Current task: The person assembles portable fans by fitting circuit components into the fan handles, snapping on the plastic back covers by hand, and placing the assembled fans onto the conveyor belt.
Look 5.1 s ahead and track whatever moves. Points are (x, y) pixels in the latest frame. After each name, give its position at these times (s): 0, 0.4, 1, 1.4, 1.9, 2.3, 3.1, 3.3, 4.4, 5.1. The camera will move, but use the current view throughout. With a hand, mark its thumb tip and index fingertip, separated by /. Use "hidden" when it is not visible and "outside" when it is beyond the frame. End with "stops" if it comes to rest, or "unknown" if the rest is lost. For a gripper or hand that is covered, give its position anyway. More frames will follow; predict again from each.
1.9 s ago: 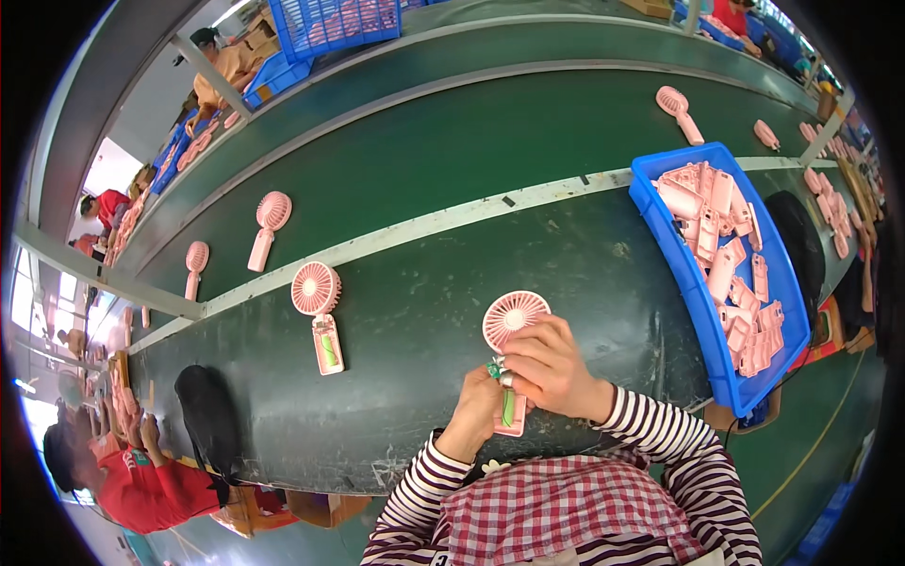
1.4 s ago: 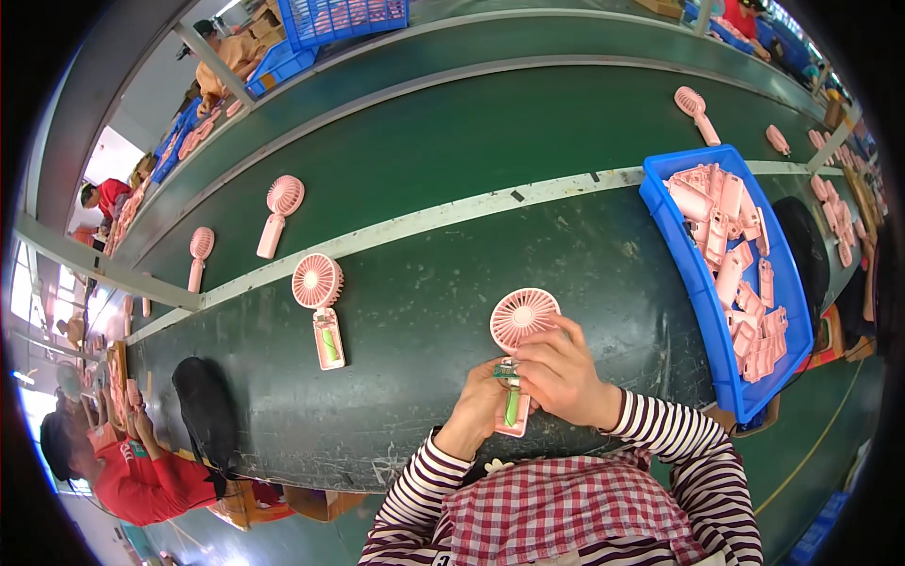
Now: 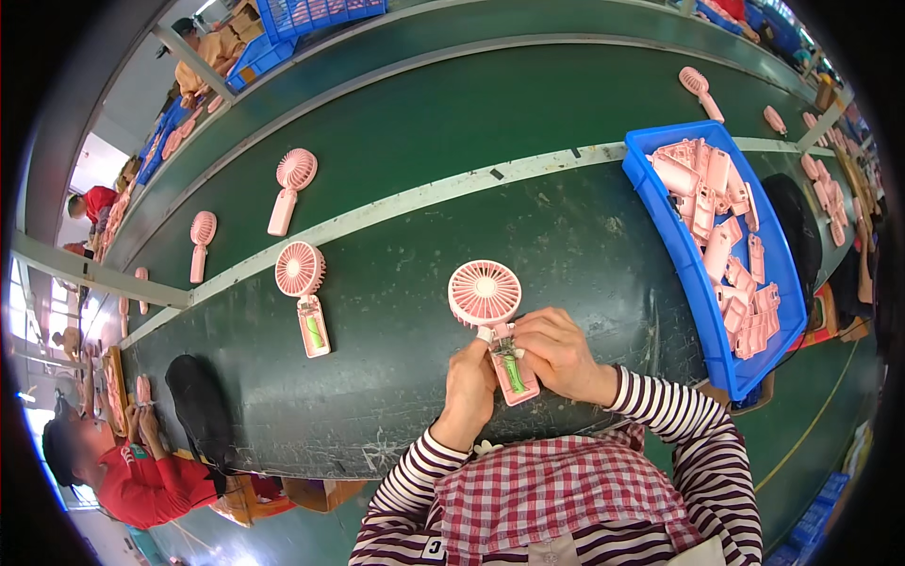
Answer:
pink handheld fan: (493, 324) (496, 334) (491, 337) (493, 337) (497, 342) (497, 344) (504, 339) (504, 339) (482, 326) (473, 320)
small green circuit board: (503, 345) (500, 343) (494, 346) (497, 349) (503, 367) (505, 369) (512, 360) (512, 363) (502, 352) (487, 341)
left hand: (483, 330)/(503, 328) (476, 334)/(499, 327) (470, 336)/(495, 328) (473, 336)/(495, 330) (495, 357)/(507, 351) (505, 366)/(513, 354) (503, 350)/(517, 344) (507, 354)/(519, 346) (495, 344)/(498, 330) (484, 334)/(489, 323)
right hand: (524, 353)/(520, 344) (526, 340)/(519, 337) (517, 345)/(512, 341) (521, 349)/(515, 343) (528, 373)/(519, 357) (528, 378)/(518, 359) (528, 363)/(530, 355) (528, 364)/(530, 357) (505, 347)/(506, 322) (519, 365)/(517, 323)

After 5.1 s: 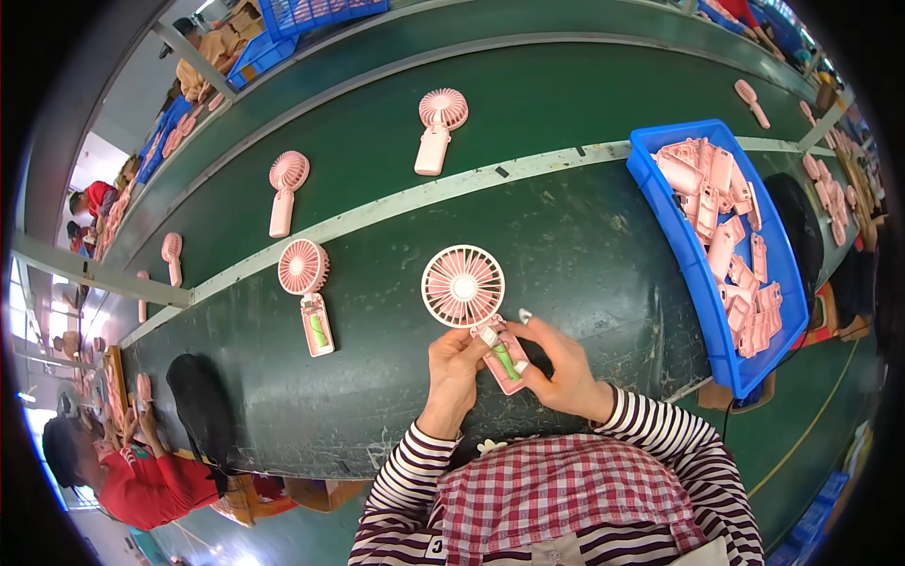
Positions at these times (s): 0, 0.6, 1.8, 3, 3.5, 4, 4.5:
pink handheld fan: (479, 317) (504, 346) (502, 330) (511, 328) stops
small green circuit board: (493, 338) (506, 372) (511, 348) hidden hidden hidden hidden
left hand: (490, 331)/(495, 320) (498, 363)/(506, 353) (508, 339)/(515, 336) (496, 326)/(529, 333) (505, 328)/(533, 334) (524, 333)/(533, 333) (518, 334)/(528, 330)
right hand: (525, 362)/(524, 320) (530, 408)/(505, 393) (696, 189)/(701, 161) (545, 385)/(549, 348) (542, 385)/(549, 352) (539, 386)/(549, 347) (531, 371)/(533, 372)

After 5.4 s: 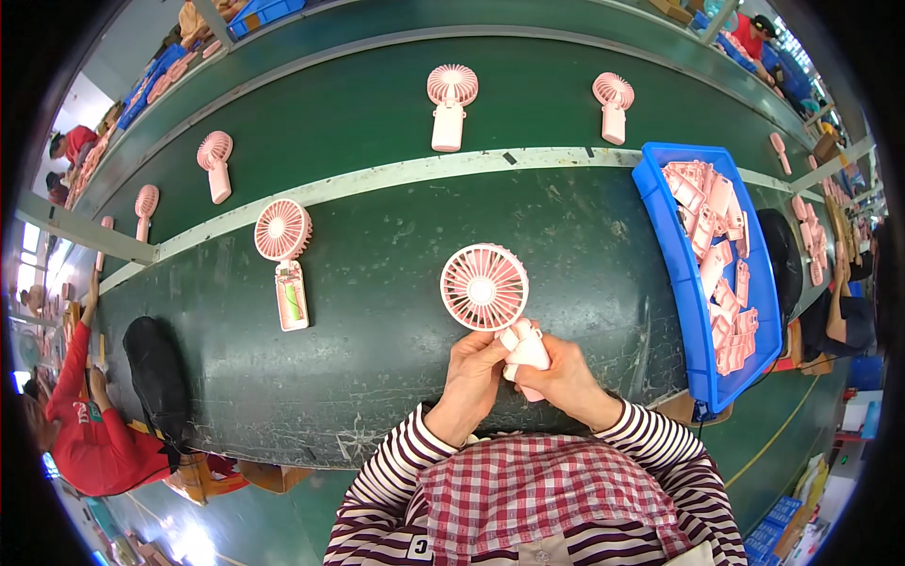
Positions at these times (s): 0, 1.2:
pink handheld fan: (502, 320) (479, 314)
pink plastic back cover: (529, 359) (500, 345)
left hand: (511, 331)/(525, 320) (503, 350)/(503, 325)
right hand: (513, 369)/(516, 357) (480, 367)/(492, 341)

